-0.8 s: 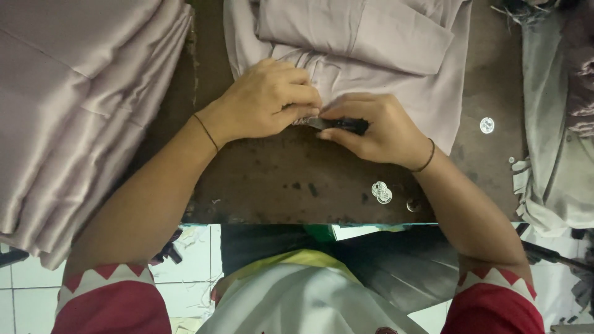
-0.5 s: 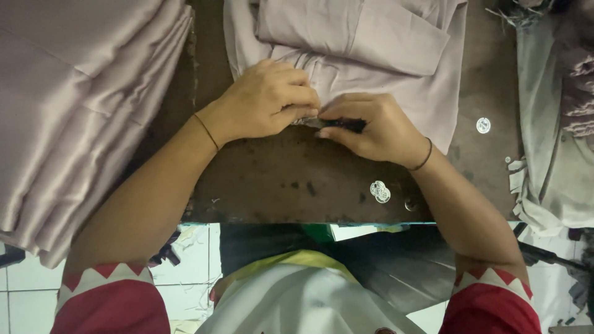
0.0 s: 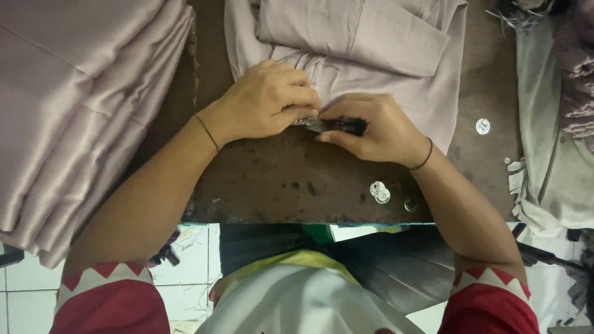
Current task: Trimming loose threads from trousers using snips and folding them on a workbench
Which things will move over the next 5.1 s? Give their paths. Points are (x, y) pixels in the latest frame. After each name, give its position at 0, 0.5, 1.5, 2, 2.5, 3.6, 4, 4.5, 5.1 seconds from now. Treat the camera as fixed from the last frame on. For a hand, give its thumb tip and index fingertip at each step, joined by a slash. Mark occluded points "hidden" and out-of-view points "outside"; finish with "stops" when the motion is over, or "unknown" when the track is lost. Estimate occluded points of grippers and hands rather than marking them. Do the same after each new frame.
black thread snips: (337, 125) (336, 124) (393, 98) (426, 67) (381, 109) (398, 88) (371, 73) stops
folded pale pink trousers: (349, 57) (349, 56) (353, 46) (353, 46) (359, 40) (351, 34) stops
left hand: (316, 113)/(308, 111) (315, 112)/(309, 111) (239, 88)/(241, 104) (168, 242)/(133, 309) (297, 113)/(291, 93) (303, 88)/(300, 71) (315, 86)/(309, 87) (313, 89)/(311, 82) (307, 84)/(316, 80)
right hand: (318, 141)/(319, 120) (320, 137)/(320, 121) (366, 106)/(356, 84) (394, 63)/(396, 51) (371, 132)/(373, 107) (364, 86)/(368, 61) (354, 75)/(343, 76) (355, 74)/(343, 77) (350, 72)/(344, 90)

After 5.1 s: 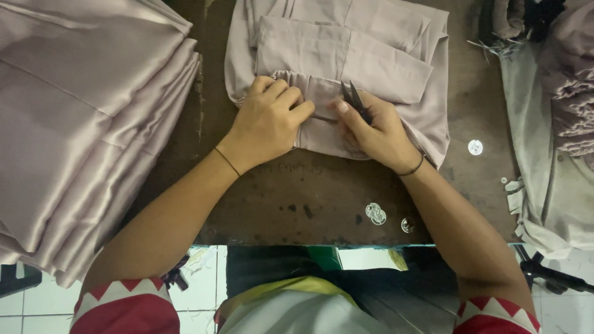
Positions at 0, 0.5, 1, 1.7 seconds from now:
black thread snips: (356, 102) (349, 109) (338, 126) (334, 126)
right hand: (336, 103)/(332, 118) (354, 93)/(323, 108) (326, 126)/(334, 119) (321, 125)/(330, 122)

